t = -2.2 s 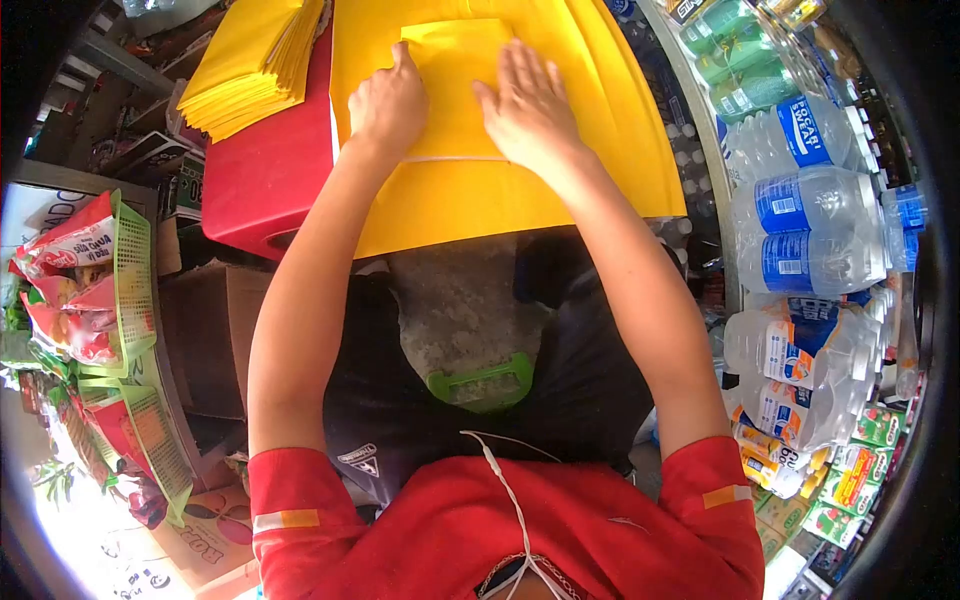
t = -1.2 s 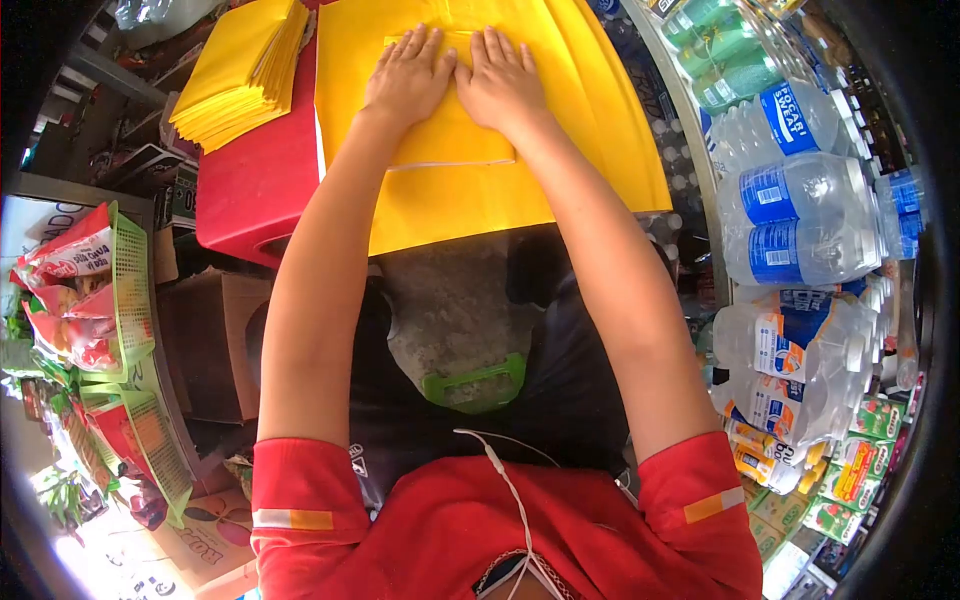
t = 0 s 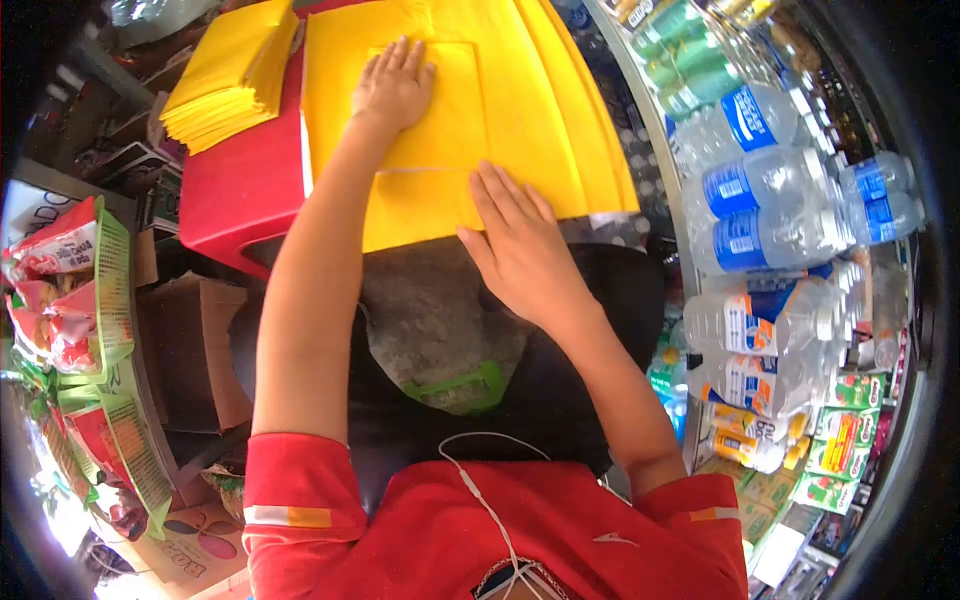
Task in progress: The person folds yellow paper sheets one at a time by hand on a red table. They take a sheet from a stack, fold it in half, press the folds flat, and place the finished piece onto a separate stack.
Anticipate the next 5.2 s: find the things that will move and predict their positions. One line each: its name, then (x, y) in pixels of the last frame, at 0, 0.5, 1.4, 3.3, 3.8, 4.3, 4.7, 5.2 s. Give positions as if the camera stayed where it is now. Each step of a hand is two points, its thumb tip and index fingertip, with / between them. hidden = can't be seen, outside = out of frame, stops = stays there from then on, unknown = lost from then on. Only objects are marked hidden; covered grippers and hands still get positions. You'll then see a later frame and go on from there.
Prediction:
small folded yellow paper: (435, 108) (431, 103) (209, 50) (225, 51) stops
bunch of large yellow sheets with white backs: (495, 127) (495, 127) (495, 127) (473, 77) (488, 19) outside (463, 102) (458, 157)
left hand: (429, 64)/(415, 37) (420, 54)/(403, 31) (138, 125)/(149, 114) (135, 121)/(121, 117) unknown
right hand: (467, 232)/(483, 180) (473, 84)/(481, 102) (236, 27)/(249, 32) outside unknown

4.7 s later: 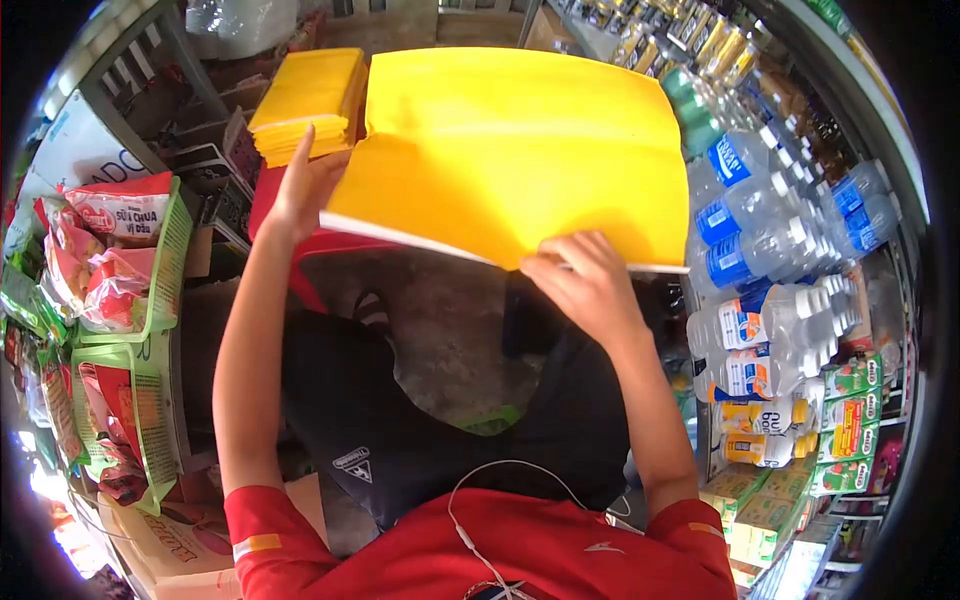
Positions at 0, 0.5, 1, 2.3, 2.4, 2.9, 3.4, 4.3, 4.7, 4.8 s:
bunch of large yellow sheets with white backs: (513, 153) (506, 198) (492, 194) (467, 164) (476, 161) (484, 159) (475, 167) (491, 166) (471, 161) (457, 170)
left hand: (316, 127)/(368, 150) (383, 185)/(384, 193) (372, 159)/(371, 174) (286, 112)/(298, 117) (276, 110)/(289, 114) (295, 123)/(298, 112) (331, 150)/(321, 103) (343, 164)/(347, 144) (372, 114)/(380, 90) (389, 109)/(398, 85)
right hand: (542, 273)/(539, 265) (576, 264)/(584, 247) (617, 212)/(639, 206) (707, 146)/(714, 129) (707, 143)/(714, 125) (687, 140)/(690, 129) (686, 134)/(710, 119) (693, 138)/(707, 124) (556, 118)/(562, 94) (492, 123)/(499, 93)

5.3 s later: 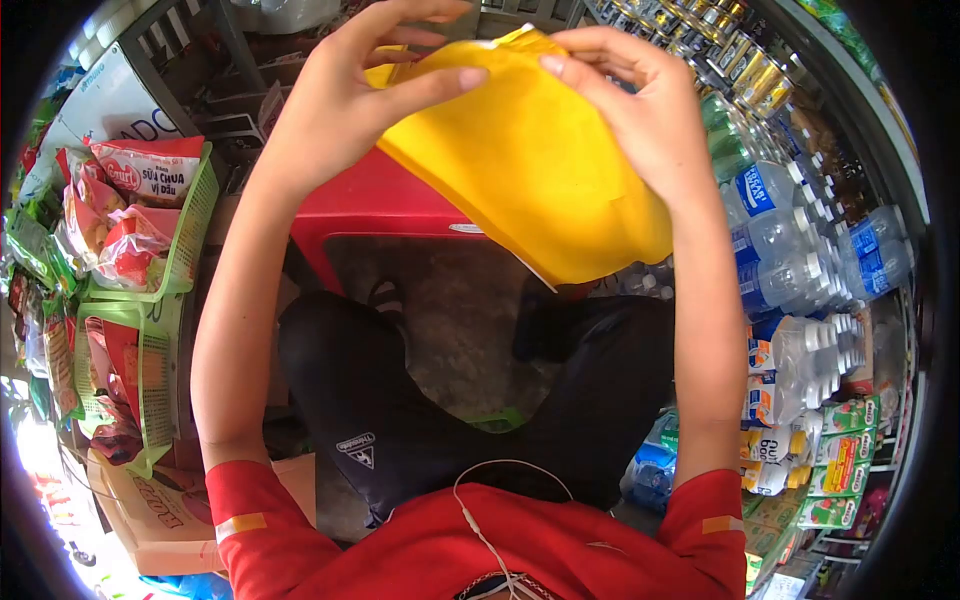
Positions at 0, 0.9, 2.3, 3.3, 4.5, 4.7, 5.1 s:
bunch of large yellow sheets with white backs: (533, 150) (615, 45) (543, 9) (486, 20) (467, 37) (485, 28) (508, 27)
left hand: (465, 67)/(451, 10) outside outside unknown

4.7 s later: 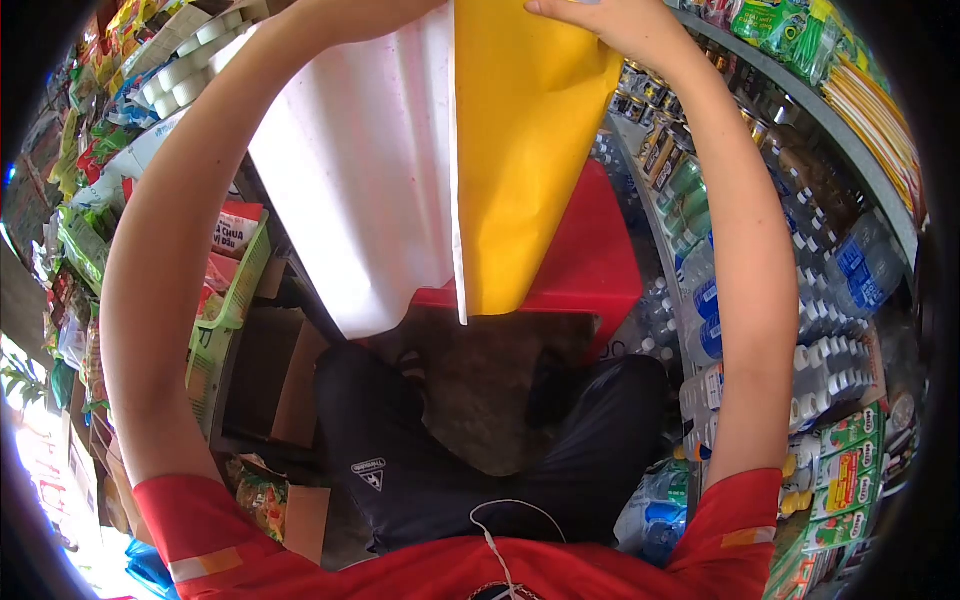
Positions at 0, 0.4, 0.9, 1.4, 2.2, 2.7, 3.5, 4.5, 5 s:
bunch of large yellow sheets with white backs: (458, 150) (470, 149) (469, 141) (479, 153) (470, 178) (482, 158) (491, 174) (481, 182) (489, 192)
left hand: outside outside outside outside outside outside/(384, 20) (501, 20)/(458, 30) (496, 33)/(474, 28) (507, 41)/(493, 14)
right hand: (537, 2)/(556, 1) (534, 1)/outside (604, 25)/(620, 5) outside (571, 135)/(556, 124) (585, 144)/(574, 136) (542, 22)/(559, 19) (548, 40)/(551, 20) (547, 52)/(527, 23)

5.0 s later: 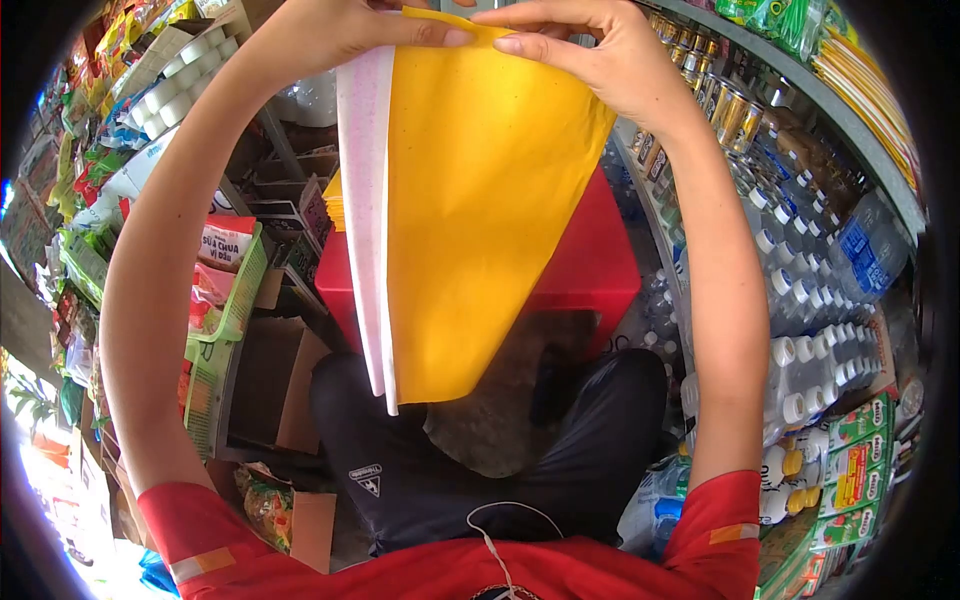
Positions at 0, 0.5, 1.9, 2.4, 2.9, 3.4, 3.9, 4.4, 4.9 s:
bunch of large yellow sheets with white backs: (458, 195) (453, 194) (465, 191) (461, 198) (454, 192) (467, 202) (475, 206) (479, 184) (486, 192)
left hand: (462, 38)/(449, 12) (464, 37)/(457, 7) (459, 38)/(439, 50) (462, 36)/(452, 40) (459, 43)/(456, 40) (468, 69)/(443, 67) (467, 60)/(442, 67) (410, 46)/(406, 54) (403, 67)/(400, 74)
right hand: (506, 44)/(484, 17) (509, 44)/(491, 22) (532, 46)/(508, 22) (517, 59)/(499, 28) (518, 56)/(500, 31) (523, 65)/(521, 61) (532, 65)/(536, 61) (588, 74)/(572, 54) (598, 36)/(586, 31)

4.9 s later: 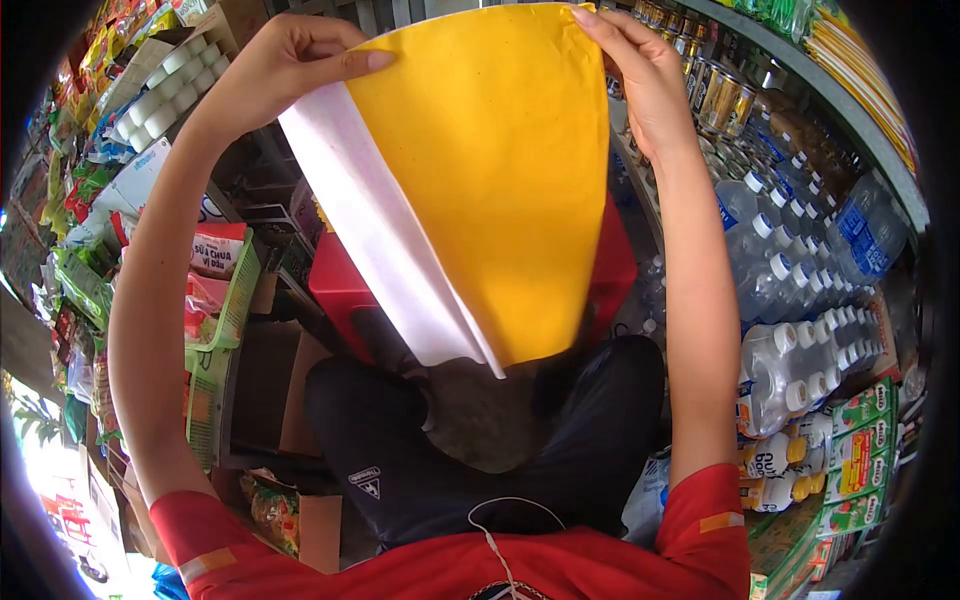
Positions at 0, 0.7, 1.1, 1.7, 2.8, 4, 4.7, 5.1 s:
bunch of large yellow sheets with white backs: (473, 187) (487, 189) (469, 186) (467, 188) (380, 166) (461, 181) (476, 206) (526, 212)
left hand: (380, 64)/(379, 71) (510, 33)/(493, 63) (479, 39)/(461, 63) (480, 6)/(465, 38) outside (316, 92)/(317, 89) (439, 162)/(439, 138) (516, 119)/(498, 117)
right hand: (582, 22)/(570, 17) (521, 8)/(514, 14) (525, 38)/(525, 45) (513, 70)/(512, 67) (545, 183)/(548, 175) (615, 75)/(608, 73) (600, 123)/(598, 114) (564, 182)/(564, 162)

